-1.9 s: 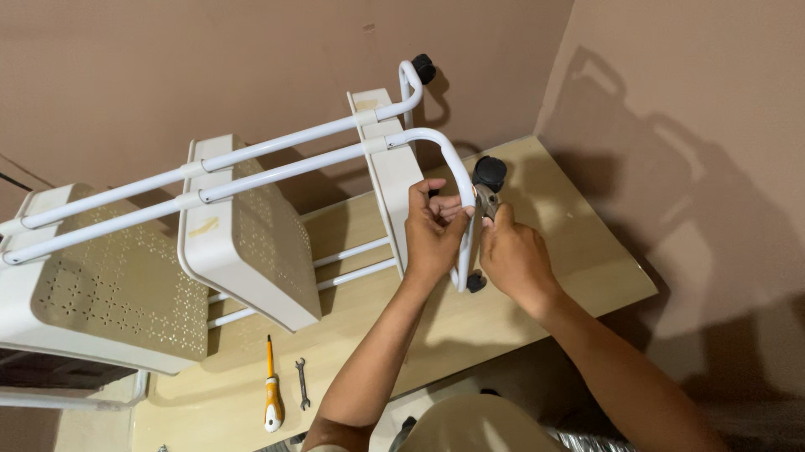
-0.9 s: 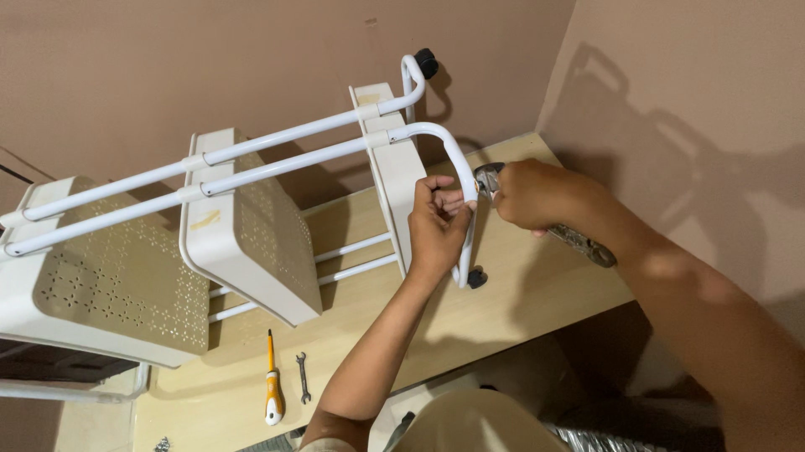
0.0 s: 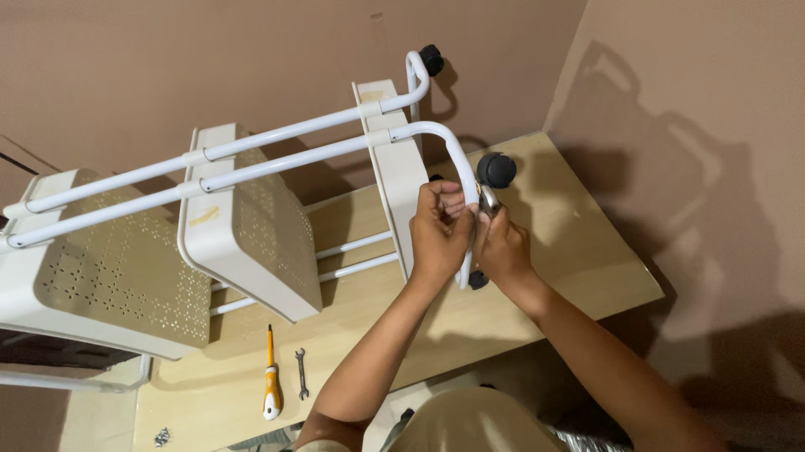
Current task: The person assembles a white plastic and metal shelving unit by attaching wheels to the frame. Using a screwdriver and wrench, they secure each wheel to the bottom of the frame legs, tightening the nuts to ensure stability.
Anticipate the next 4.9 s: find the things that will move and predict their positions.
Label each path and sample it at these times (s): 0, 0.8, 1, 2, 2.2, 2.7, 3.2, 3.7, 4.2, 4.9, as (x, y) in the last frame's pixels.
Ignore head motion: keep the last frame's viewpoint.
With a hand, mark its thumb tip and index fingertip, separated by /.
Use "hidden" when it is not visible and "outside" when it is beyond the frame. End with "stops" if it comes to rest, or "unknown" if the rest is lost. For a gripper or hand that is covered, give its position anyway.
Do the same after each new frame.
left hand: (472, 206)/(456, 188) (473, 210)/(453, 190) (472, 211)/(453, 191) (485, 196)/(472, 158) (511, 181)/(497, 158) (516, 177)/(471, 172) (513, 172)/(494, 167) (513, 173)/(487, 168) stops
right hand: (480, 214)/(488, 211) (489, 217)/(469, 186) (490, 220)/(474, 166) (495, 217)/(471, 210) (500, 220)/(478, 195) (498, 220)/(473, 202) (490, 214)/(471, 172) (495, 211)/(474, 208) (490, 213)/(487, 225) (489, 214)/(462, 193)

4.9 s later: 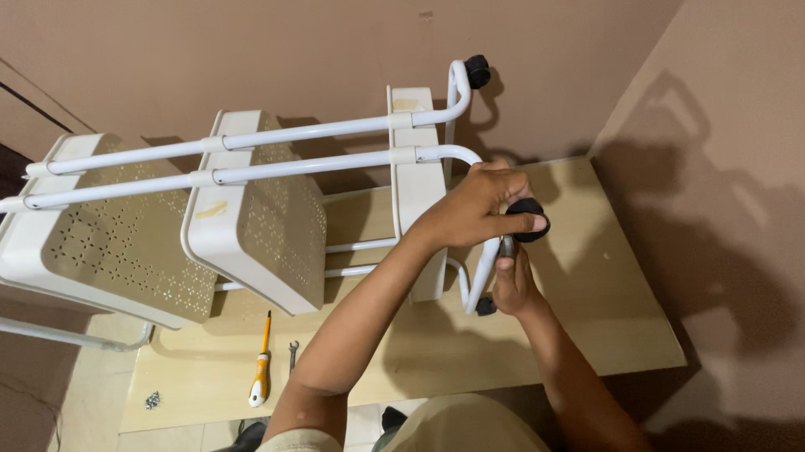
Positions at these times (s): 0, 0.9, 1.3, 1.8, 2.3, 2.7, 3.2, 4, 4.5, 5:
metal locking pliers: (508, 249) (508, 250) (511, 251) (511, 258) (510, 266) (511, 265) (511, 260) stops
left hand: (540, 227)/(513, 215) (542, 226)/(511, 214) (539, 222)/(515, 208) (520, 203)/(537, 195) (516, 197)/(530, 188) (551, 205)/(506, 218) (543, 224)/(515, 207) (535, 232)/(542, 204) (532, 233)/(537, 204) (532, 235)/(536, 206)
right hand: (506, 259)/(482, 226) (510, 262)/(488, 234) (516, 266)/(492, 253) (518, 276)/(502, 284) (516, 283)/(498, 280) (516, 281)/(499, 282) (515, 275)/(496, 270) (518, 269)/(499, 276) (508, 269)/(500, 269) (497, 267)/(510, 258)

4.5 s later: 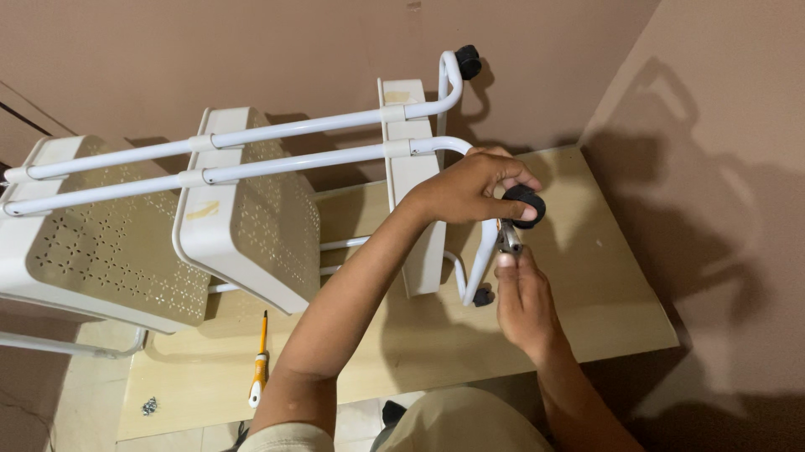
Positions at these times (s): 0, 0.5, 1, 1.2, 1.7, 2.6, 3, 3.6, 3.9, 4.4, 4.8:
right hand: (508, 255)/(499, 256) (496, 254)/(508, 245) (501, 256)/(511, 261) (500, 252)/(514, 260) (502, 256)/(523, 260) (502, 254)/(522, 265) (503, 263)/(524, 249) (500, 255)/(515, 252) stops

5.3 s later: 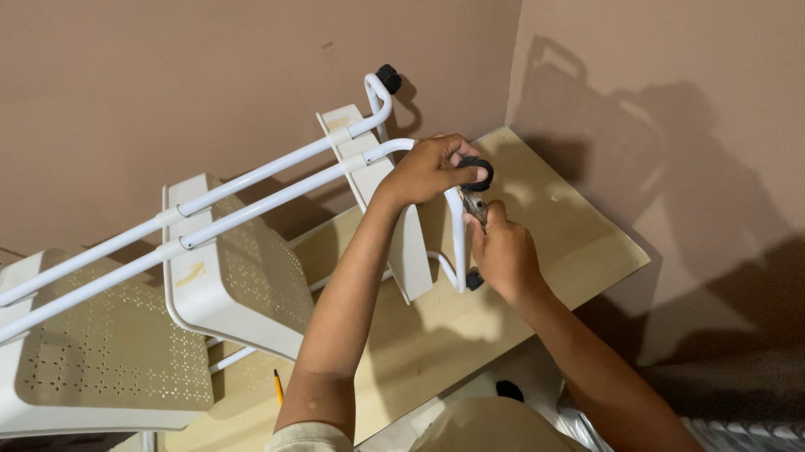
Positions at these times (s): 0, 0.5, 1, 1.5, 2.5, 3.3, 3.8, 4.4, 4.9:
right hand: (469, 219)/(486, 219) (473, 226)/(487, 226) (473, 225)/(485, 223) (471, 223)/(484, 224) (474, 229)/(484, 222) (474, 228)/(490, 219) (469, 224)/(482, 216) (470, 228)/(480, 209) (470, 228)/(481, 200)

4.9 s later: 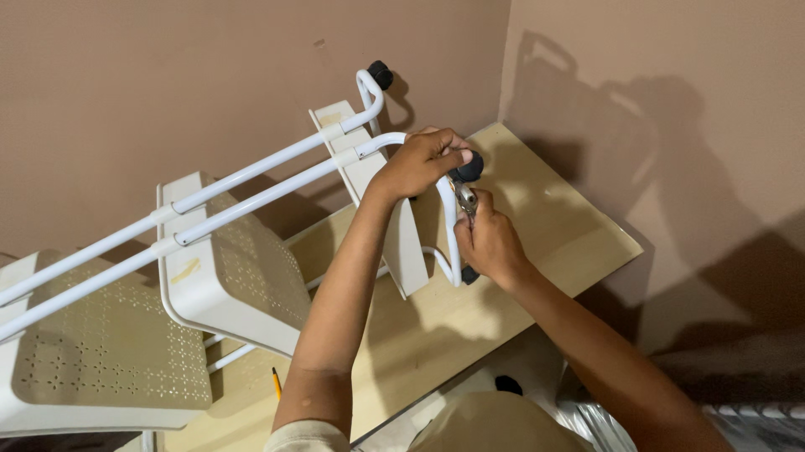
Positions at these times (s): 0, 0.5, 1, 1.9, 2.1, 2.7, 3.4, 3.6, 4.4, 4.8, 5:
left hand: (469, 157)/(467, 153) (468, 153)/(462, 157) (467, 153)/(461, 157) (468, 155)/(462, 158) (467, 157)/(462, 158) (463, 153)/(459, 157) (457, 147)/(461, 135) (455, 146)/(460, 130) (452, 147)/(461, 125) stops
right hand: (463, 219)/(474, 190) (464, 218)/(471, 194) (462, 216)/(475, 212) (462, 218)/(474, 216) (460, 216)/(473, 218) (466, 223)/(480, 212) (468, 217)/(482, 202) (473, 216)/(483, 196) (461, 219)/(475, 211) (455, 208)/(464, 199) (454, 205)/(463, 192)

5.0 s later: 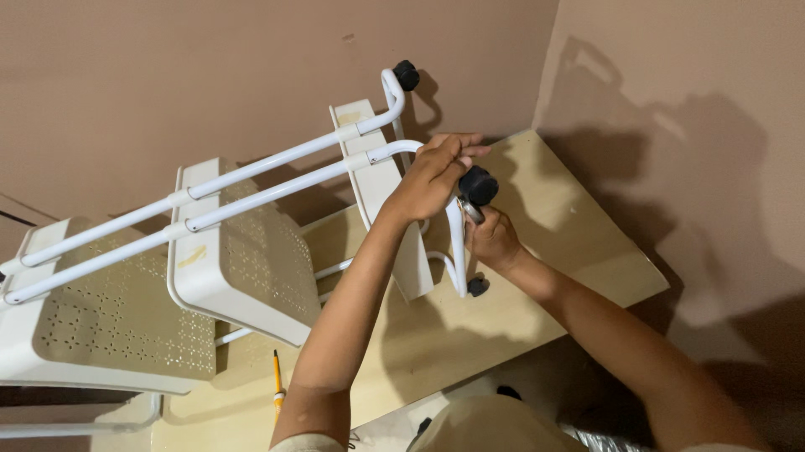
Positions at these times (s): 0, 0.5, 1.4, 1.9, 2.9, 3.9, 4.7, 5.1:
metal locking pliers: (473, 212) (474, 223) (480, 225) (477, 223) (480, 224) (482, 223) (492, 244) (509, 236)
left hand: (464, 161)/(477, 140) (461, 168)/(475, 134) (489, 221)/(471, 198) (485, 217)/(471, 195) (485, 217)/(468, 193) (488, 220)/(466, 193) (491, 229)/(473, 207) (475, 214)/(467, 211)
right hand: (467, 217)/(478, 206) (468, 229)/(463, 213) (486, 234)/(465, 216) (497, 219)/(479, 223) (491, 216)/(470, 216) (491, 215)/(472, 215) (498, 242)/(479, 230) (513, 222)/(495, 232)

